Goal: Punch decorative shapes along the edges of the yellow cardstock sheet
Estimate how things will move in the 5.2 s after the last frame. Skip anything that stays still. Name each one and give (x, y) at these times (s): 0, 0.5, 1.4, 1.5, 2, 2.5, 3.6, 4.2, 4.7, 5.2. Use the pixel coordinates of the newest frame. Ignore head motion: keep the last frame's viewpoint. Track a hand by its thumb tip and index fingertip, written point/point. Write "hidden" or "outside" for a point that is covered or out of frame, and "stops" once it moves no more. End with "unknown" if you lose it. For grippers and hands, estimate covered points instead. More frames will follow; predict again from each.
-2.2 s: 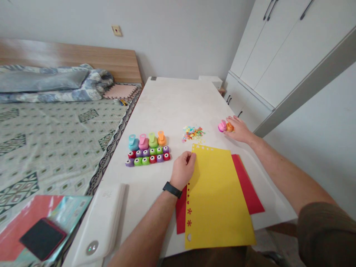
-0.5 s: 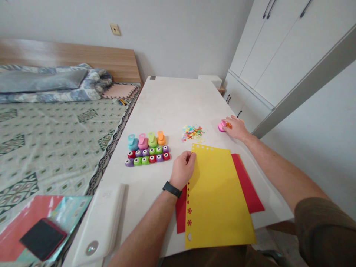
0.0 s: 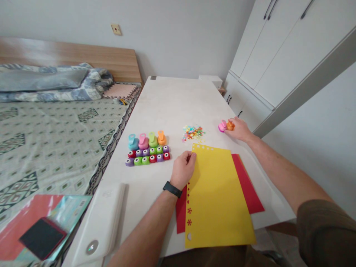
right hand: (225, 130)/(227, 123) (227, 131)/(228, 122) (224, 129)/(225, 122) (225, 128)/(225, 122) (223, 129)/(227, 122) (222, 129)/(227, 121) (236, 129)/(237, 120) (231, 129)/(233, 122) stops

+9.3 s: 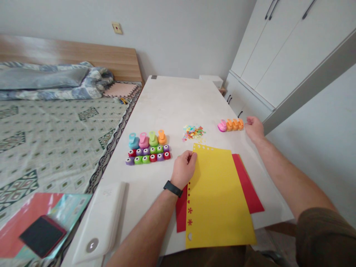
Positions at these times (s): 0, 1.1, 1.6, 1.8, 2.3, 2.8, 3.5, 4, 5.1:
blue craft punch: (133, 141) (129, 142) (124, 141) (116, 139) (202, 126) (227, 138) (225, 140) (224, 145) (223, 145)
right hand: (246, 125)/(247, 118) (122, 141)/(135, 135) (122, 146)/(130, 138) (111, 143)/(119, 137) (202, 127)/(209, 125) (228, 138)/(229, 132) (226, 141)/(226, 135) (224, 145)/(222, 139) (222, 145)/(220, 139)

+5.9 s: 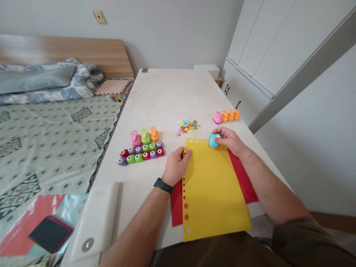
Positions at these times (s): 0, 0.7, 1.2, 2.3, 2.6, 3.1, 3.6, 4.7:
yellow cardstock sheet: (212, 186) (212, 186) (212, 185) (211, 186) (211, 186) (212, 187) (212, 189) (212, 194)
blue craft punch: (214, 140) (214, 140) (213, 140) (226, 129) (226, 129) (225, 129) (220, 130) hidden
left hand: (192, 152)/(190, 157) (192, 152)/(190, 158) (192, 152)/(189, 159) (192, 151)/(189, 158) (192, 152)/(189, 158) (191, 152)/(189, 158) (191, 151)/(189, 158) (204, 173)/(205, 175)
right hand: (214, 140)/(213, 134) (213, 140)/(213, 134) (211, 139)/(212, 135) (228, 124)/(230, 124) (228, 124)/(231, 124) (226, 123)/(226, 124) (221, 123)/(221, 122) (214, 131)/(213, 130)

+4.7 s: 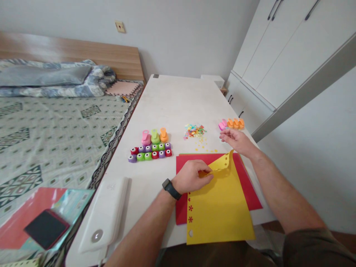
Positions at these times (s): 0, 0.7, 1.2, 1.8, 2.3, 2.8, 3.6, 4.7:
light pink craft punch: (146, 138) (146, 138) (146, 138) (146, 138) (146, 138) (146, 138) (146, 138) (190, 120)
yellow paper cutouts: (205, 148) (203, 146) (200, 145) (197, 140) (201, 138) stops
left hand: (212, 175)/(212, 177) (211, 174)/(206, 179) (211, 174)/(205, 178) (211, 173)/(205, 178) (211, 173)/(202, 177) (210, 172)/(201, 176) (206, 164)/(204, 168) (204, 160)/(204, 161)
right hand: (221, 136)/(220, 135) (208, 139)/(209, 145) (203, 136)/(203, 142) (193, 140)/(194, 145) (202, 131)/(205, 137) (201, 128)/(202, 134) (152, 131)/(157, 127) (194, 117)/(198, 120)

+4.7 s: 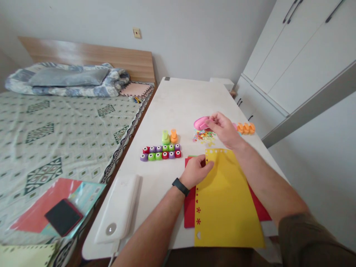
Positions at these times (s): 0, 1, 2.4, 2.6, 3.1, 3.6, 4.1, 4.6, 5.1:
light pink craft punch: (202, 123) (236, 144) (236, 150) stops
left hand: (214, 163)/(214, 164) (211, 156)/(210, 154) stops
right hand: (208, 120)/(211, 123) (241, 140)/(240, 137) (238, 145)/(235, 141) stops

